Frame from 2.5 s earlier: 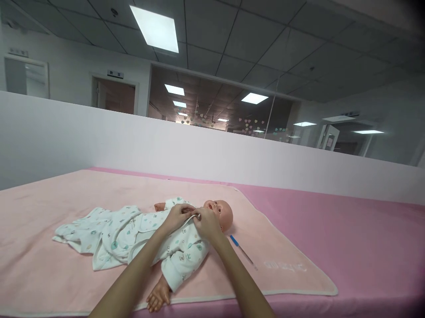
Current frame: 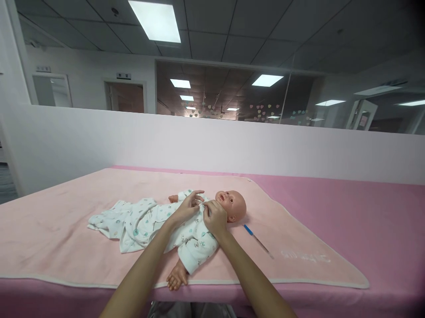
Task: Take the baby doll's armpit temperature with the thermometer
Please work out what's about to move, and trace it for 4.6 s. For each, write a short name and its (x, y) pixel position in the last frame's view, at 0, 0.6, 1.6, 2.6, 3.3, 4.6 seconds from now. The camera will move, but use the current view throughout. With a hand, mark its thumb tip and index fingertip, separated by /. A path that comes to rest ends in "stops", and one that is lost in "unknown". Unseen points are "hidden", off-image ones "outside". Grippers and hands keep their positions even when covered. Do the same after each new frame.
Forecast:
white patterned baby onesie: (160, 223) (160, 224) (160, 227) (162, 229) stops
left hand: (200, 209)/(205, 192) (202, 208)/(207, 203) (188, 213)/(192, 203) (187, 212)/(188, 212) (177, 227)/(186, 208) (172, 219)/(178, 205)
right hand: (208, 208)/(203, 206) (207, 209)/(204, 210) (195, 211)/(187, 204) (194, 211)/(190, 211) (182, 217)/(180, 211) (177, 215)/(177, 215)

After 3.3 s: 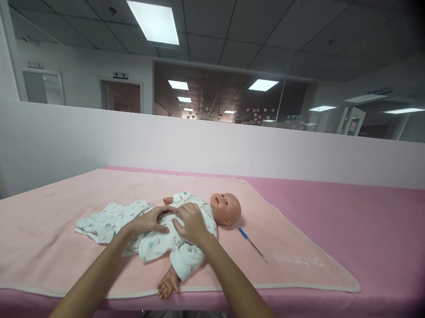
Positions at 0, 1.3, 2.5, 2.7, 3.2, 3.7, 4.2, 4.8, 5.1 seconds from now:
left hand: (170, 230)/(180, 211) (165, 222)/(172, 207) (164, 221)/(173, 203) (163, 221)/(172, 198) (164, 219)/(173, 202) (165, 219)/(173, 205) (166, 216)/(173, 207) (166, 218)/(170, 219) (167, 220)/(171, 215)

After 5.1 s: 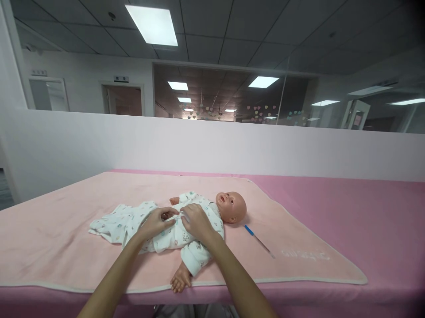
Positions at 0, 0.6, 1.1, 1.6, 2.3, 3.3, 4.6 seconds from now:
blue-capped thermometer: (258, 240) (260, 243) (217, 211) (205, 205) (241, 192) (248, 244) (247, 243)
left hand: (175, 220)/(179, 215) (177, 216)/(181, 217) (200, 205)/(205, 204) (194, 203)/(198, 202) (186, 198)/(188, 196) (207, 209)/(211, 208) (202, 209)/(204, 208)
right hand: (183, 217)/(179, 213) (270, 251)/(268, 255) (230, 216)/(227, 216) (195, 199)/(193, 206) (221, 189)/(223, 206) (253, 239)/(237, 232) (208, 208)/(202, 205)

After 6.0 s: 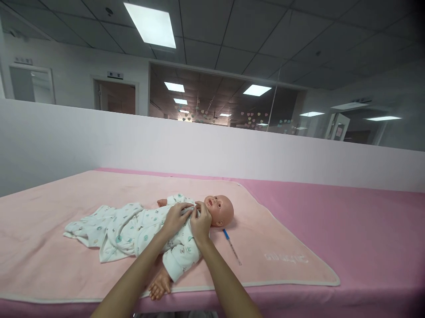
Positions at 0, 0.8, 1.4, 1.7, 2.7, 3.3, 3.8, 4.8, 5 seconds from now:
white patterned baby onesie: (145, 230) (146, 229) (147, 233) (148, 235) (148, 237) stops
left hand: (191, 210)/(195, 207) (185, 203)/(186, 209) (179, 216)/(179, 218) (179, 212)/(179, 215) (179, 213)/(179, 216) (161, 222)/(160, 223) (160, 219)/(157, 224) (163, 220)/(161, 221) (162, 218)/(161, 219)
right hand: (197, 209)/(195, 203) (200, 208)/(194, 205) (184, 216)/(182, 214) (182, 217)/(180, 214) (182, 215)/(181, 217) (186, 212)/(184, 214) stops

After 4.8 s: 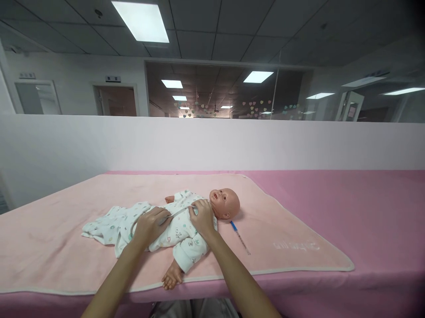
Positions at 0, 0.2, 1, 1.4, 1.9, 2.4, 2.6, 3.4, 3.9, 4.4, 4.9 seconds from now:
blue-capped thermometer: (240, 238) (240, 238) (240, 238) (240, 238) (240, 238) (240, 238) (240, 238) (216, 208) hidden hidden hidden
white patterned baby onesie: (158, 234) (158, 234) (158, 235) (157, 236) (158, 232) (154, 225) (153, 226) (153, 225) (152, 224) (157, 228) (158, 229)
left hand: (170, 216)/(169, 217) (169, 214)/(169, 216) (168, 216)/(171, 216) (169, 215)/(169, 218) (165, 204)/(163, 211) (201, 206)/(201, 205) (196, 202)/(196, 200) (185, 193)/(184, 203) (183, 191)/(188, 200) (184, 197)/(185, 190) (181, 203)/(177, 200)
right hand: (192, 207)/(191, 209) (193, 207)/(191, 209) (193, 207)/(191, 208) (193, 207)/(191, 208) (196, 205)/(193, 208) (215, 209)/(209, 208) (238, 231)/(241, 223) (227, 210)/(222, 213) (199, 199)/(196, 199) (199, 201)/(196, 201) (199, 204)/(195, 204)

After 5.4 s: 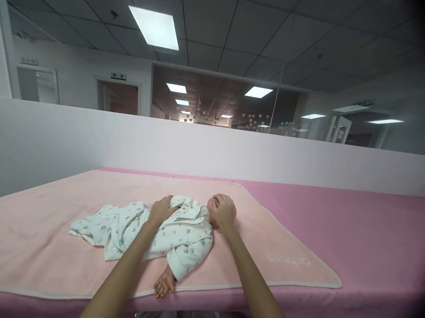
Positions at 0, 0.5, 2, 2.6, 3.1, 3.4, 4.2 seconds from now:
right hand: (216, 201)/(212, 201) (234, 199)/(233, 204) (230, 201)/(227, 203) (230, 201)/(226, 201) (229, 201)/(224, 206) (232, 201)/(227, 200) (230, 201)/(222, 206)

